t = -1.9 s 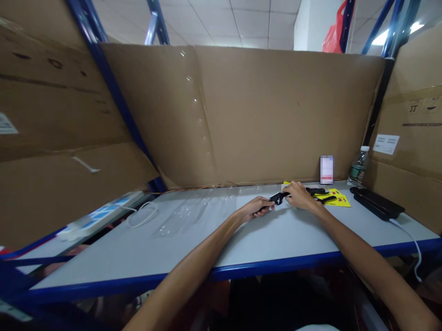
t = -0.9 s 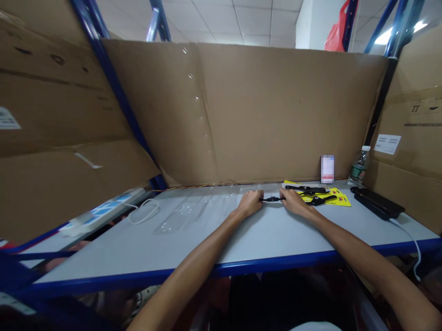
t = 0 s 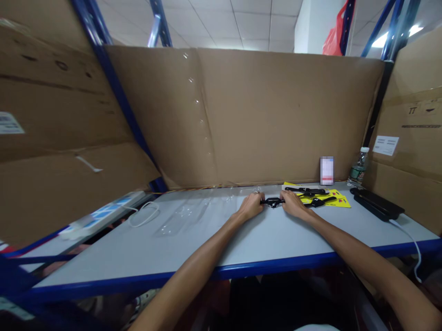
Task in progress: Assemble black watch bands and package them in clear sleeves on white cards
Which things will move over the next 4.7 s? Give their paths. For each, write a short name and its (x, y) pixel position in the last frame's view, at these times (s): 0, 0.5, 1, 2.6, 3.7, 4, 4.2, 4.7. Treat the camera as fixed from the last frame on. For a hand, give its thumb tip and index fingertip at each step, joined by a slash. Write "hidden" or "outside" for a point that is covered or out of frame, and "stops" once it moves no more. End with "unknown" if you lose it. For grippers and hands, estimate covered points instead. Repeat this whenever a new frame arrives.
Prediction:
clear plastic sleeve: hidden hidden (248, 191) (276, 170) (248, 189) stops
left hand: (259, 205)/(264, 203) (257, 195)/(258, 189) unknown
right hand: (287, 203)/(280, 200) (287, 190)/(283, 188) (286, 192)/(282, 191) (276, 188)/(286, 169) (256, 195)/(257, 184) (257, 195)/(256, 186) (259, 195)/(256, 186) (259, 191)/(257, 186)

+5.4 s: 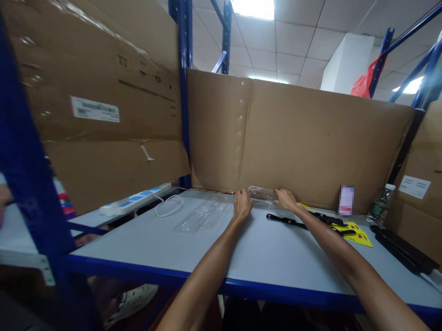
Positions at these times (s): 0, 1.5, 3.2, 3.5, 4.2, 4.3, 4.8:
clear plastic sleeve: (262, 194) (270, 206) stops
clear plastic sleeve: (209, 217) (209, 217) (212, 219) (226, 190) outside outside (325, 265)

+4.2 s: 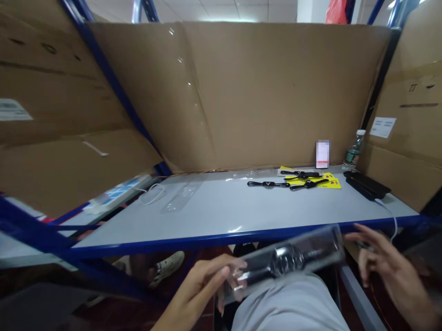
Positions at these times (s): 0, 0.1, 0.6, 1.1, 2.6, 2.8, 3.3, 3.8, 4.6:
black watch-shaped item: (268, 185) (268, 185) (268, 185) (268, 185) (271, 184) (275, 187) (240, 195) (243, 192) (248, 195)
clear plastic sleeve: (285, 262) (290, 273) (276, 210) (260, 199) (228, 202) (231, 203) (245, 203) (250, 204) (258, 207)
left hand: (233, 270)/(244, 268) (238, 275)/(250, 267) (256, 212)/(267, 197) (254, 196)/(242, 179) (207, 199)/(227, 192) (213, 197)/(224, 190) (232, 195)/(243, 188) (234, 195)/(243, 189) (236, 192)/(250, 188)
right hand: (373, 257)/(357, 229) (347, 266)/(330, 250) (308, 246)/(295, 235) (281, 228)/(273, 227) (282, 188)/(282, 188) (286, 192)/(286, 193) (255, 207)/(245, 197) (248, 198)/(246, 196) (242, 171)/(251, 171)

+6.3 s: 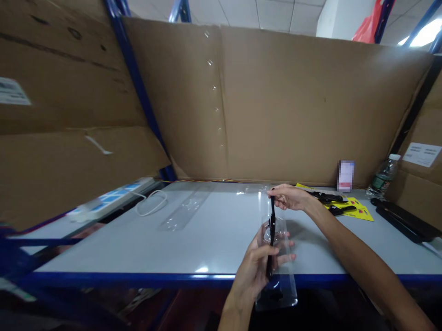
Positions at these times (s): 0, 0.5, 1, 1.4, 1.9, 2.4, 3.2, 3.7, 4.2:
black watch-shaped item: (273, 228) (273, 229) (277, 228) (289, 223) (294, 197) (262, 233) (255, 231) stops
clear plastic sleeve: (276, 245) (276, 246) (280, 243) (282, 236) (268, 231) (262, 247) (257, 244) (264, 247) (263, 247)
left hand: (280, 253)/(277, 225) (279, 249)/(278, 224) (284, 240)/(278, 220) (269, 217)/(276, 210) (254, 217)/(258, 211) unknown
right hand: (265, 194)/(271, 197) (264, 198)/(275, 202) (272, 197)/(276, 197) (295, 190)/(296, 193) (305, 192)/(315, 198) (262, 252)/(266, 253) (277, 243)/(278, 248) (358, 201)/(353, 201) unknown

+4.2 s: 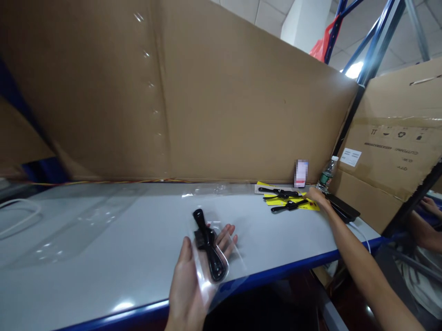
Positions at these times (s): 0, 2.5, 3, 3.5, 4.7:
black watch-shaped item: (206, 239) (195, 240) (191, 225) hidden hidden
clear plastic sleeve: (214, 255) (206, 244) (204, 233) (201, 237) (176, 207)
white and yellow backing card: hidden hidden (233, 278) (203, 234) (169, 202)
left hand: (188, 236)/(212, 221) (179, 237)/(202, 224) (185, 234)/(211, 221) (189, 228)/(210, 214) (156, 250)/(189, 229)

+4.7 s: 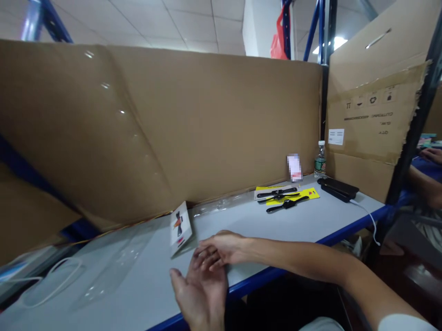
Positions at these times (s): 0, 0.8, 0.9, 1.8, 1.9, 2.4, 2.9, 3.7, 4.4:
clear plastic sleeve: (222, 203) (222, 203) (222, 203) (218, 203) (221, 199) (215, 229) (222, 259) (225, 250) (226, 249)
left hand: (172, 270)/(196, 246) (188, 255)/(202, 239) (189, 255)/(203, 239) (191, 252)/(204, 237) (192, 251)/(203, 236) (210, 239)/(212, 230) (194, 240)/(210, 227) (203, 237)/(220, 223) (204, 237)/(221, 224)

